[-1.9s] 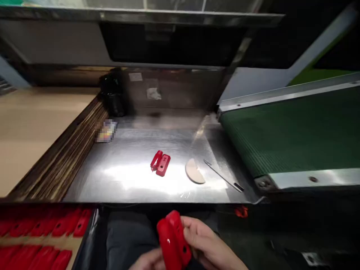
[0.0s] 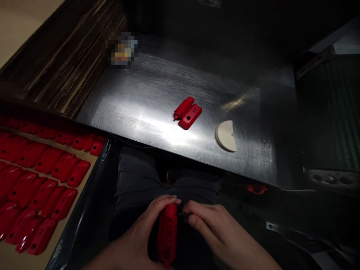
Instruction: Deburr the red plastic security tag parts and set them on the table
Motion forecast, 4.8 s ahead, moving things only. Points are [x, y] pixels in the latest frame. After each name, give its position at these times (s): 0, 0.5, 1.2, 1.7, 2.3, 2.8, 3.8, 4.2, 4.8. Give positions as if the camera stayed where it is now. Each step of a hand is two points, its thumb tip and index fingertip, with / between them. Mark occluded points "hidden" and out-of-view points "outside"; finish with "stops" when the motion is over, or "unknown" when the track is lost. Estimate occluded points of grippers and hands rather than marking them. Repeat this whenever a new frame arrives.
red plastic tag part: [168, 234] [168, 234] [164, 223] [165, 223] [167, 221] [167, 221] [168, 220] [169, 221] [179, 228]
metal deburring knife: [183, 213] [179, 212] [258, 172] [260, 183] [245, 206] [224, 220] [238, 193] [233, 218] [202, 224]
left hand: outside/[174, 200] outside/[173, 199] [165, 263]/[164, 192] [164, 255]/[164, 191] [167, 253]/[167, 189] [171, 259]/[166, 188] [170, 257]/[169, 189] [170, 258]/[170, 190] outside/[187, 195]
right hand: [185, 215]/[187, 231] [180, 214]/[176, 225] [258, 175]/[248, 168] [258, 184]/[250, 190] [242, 207]/[233, 208] [219, 194]/[206, 198] [236, 193]/[230, 199] [240, 194]/[223, 196] [194, 195]/[187, 210]

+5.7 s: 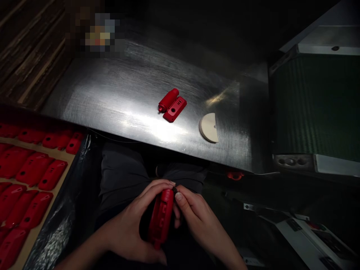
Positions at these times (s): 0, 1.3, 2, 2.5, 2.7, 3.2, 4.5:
metal deburring knife: [177, 191] [171, 195] [171, 194] [171, 197] stops
left hand: outside/[169, 185] [167, 250]/[168, 182] [167, 249]/[169, 183] [164, 250]/[169, 184] [164, 249]/[170, 185] [161, 248]/[170, 186] [162, 244]/[170, 185]
right hand: [174, 192]/[176, 213] [175, 196]/[172, 206] [175, 196]/[169, 200] [175, 199]/[171, 205] stops

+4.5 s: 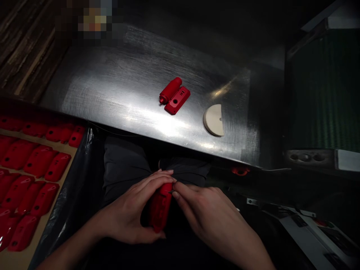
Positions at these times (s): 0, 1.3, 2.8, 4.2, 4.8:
red plastic tag part: [160, 207] [162, 199] [137, 128] [143, 128] [140, 126]
metal deburring knife: [172, 192] [195, 179] [249, 146] [246, 133] [246, 133]
beige half-round sponge: [214, 120] [214, 120] [214, 120] [169, 135] [163, 138]
left hand: [162, 237]/[171, 179] [166, 225]/[173, 174] [134, 137]/[129, 108] [158, 140]/[131, 113] [158, 139]/[133, 113]
right hand: [176, 194]/[170, 199] [182, 177]/[183, 186] [251, 143]/[240, 138] [168, 143]/[166, 145] [168, 144]/[165, 142]

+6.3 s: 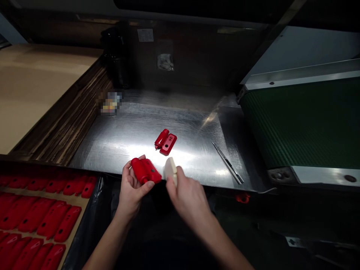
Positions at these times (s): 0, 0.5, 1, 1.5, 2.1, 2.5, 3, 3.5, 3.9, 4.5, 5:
red plastic tag part: [146, 171] [141, 171] [131, 186] [123, 155] stops
red plastic tag part: [165, 142] [165, 142] [165, 142] [165, 142] [163, 147] [168, 156] [159, 186] [162, 202] [165, 217] [162, 234] [161, 234]
metal deburring knife: [228, 163] [228, 163] [228, 163] [228, 163] [228, 163] [228, 163] [228, 163] [228, 163] [223, 154] [177, 212] [169, 213]
beige half-round sponge: [170, 171] [201, 155] stops
left hand: [153, 179]/[136, 161] [139, 176]/[135, 159] [96, 210]/[116, 178] [136, 204]/[140, 200] [153, 192]/[160, 189] [156, 177]/[149, 167] [161, 205]/[151, 166] [165, 228]/[160, 177] [173, 254]/[164, 189] outside/[165, 199] outside/[163, 200]
right hand: [172, 179]/[173, 177] [187, 167]/[196, 154] [129, 208]/[137, 160] [199, 154]/[196, 153] [164, 156]/[171, 131] [167, 171]/[175, 138] [163, 206]/[169, 156] [177, 215]/[183, 169] [222, 156]/[225, 155] [178, 211]/[178, 224] [171, 213]/[172, 224]

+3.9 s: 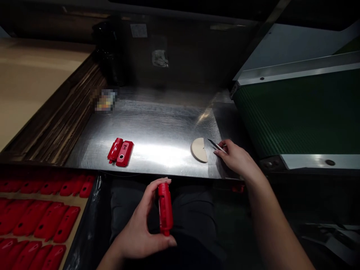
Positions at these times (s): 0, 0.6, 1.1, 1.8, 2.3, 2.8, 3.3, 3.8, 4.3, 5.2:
red plastic tag part: [165, 208] [163, 225] [162, 225] [161, 221] [161, 222] [162, 226] [163, 228] [164, 226] [164, 225] [166, 227]
metal deburring knife: [218, 148] [176, 203] [169, 204] [168, 201] [168, 203] [170, 208] [170, 210] [171, 208] [173, 204] [173, 208]
left hand: [174, 242]/[163, 182] [170, 266]/[165, 192] [172, 264]/[163, 192] [171, 263]/[162, 190] [173, 266]/[164, 191] [173, 267]/[167, 193] [174, 269]/[168, 193] [173, 268]/[169, 194] [174, 267]/[168, 191] outside/[170, 194]
right hand: [218, 149]/[220, 148] [178, 201]/[178, 213] [171, 203]/[173, 215] [170, 201]/[173, 214] [170, 203]/[170, 212] [172, 210]/[177, 221] [173, 210]/[179, 222] [173, 208]/[176, 219] [176, 204]/[176, 216] [175, 208]/[180, 221]

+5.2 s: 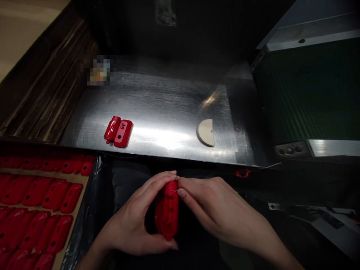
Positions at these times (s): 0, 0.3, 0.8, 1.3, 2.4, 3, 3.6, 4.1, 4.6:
red plastic tag part: [168, 210] [168, 210] [167, 208] [167, 207] [169, 211] [170, 212] [171, 206] [169, 198] [171, 194]
metal deburring knife: [176, 191] [177, 193] [197, 179] [180, 189] [180, 196] [182, 197] [204, 179] [190, 190] [207, 170]
left hand: [176, 248]/[173, 177] [176, 247]/[174, 177] [175, 242]/[173, 176] [175, 235]/[173, 177] [176, 239]/[177, 182] [175, 238]/[177, 183] [176, 227]/[177, 179] [168, 208]/[175, 176] [176, 215]/[174, 167]
right hand: [178, 192]/[183, 204] [179, 191]/[185, 204] [181, 187]/[186, 191] [183, 189]/[185, 202] [181, 196]/[188, 207] [182, 194]/[185, 207] [192, 180]/[191, 180] [178, 193]/[176, 190] [198, 167]/[198, 171]

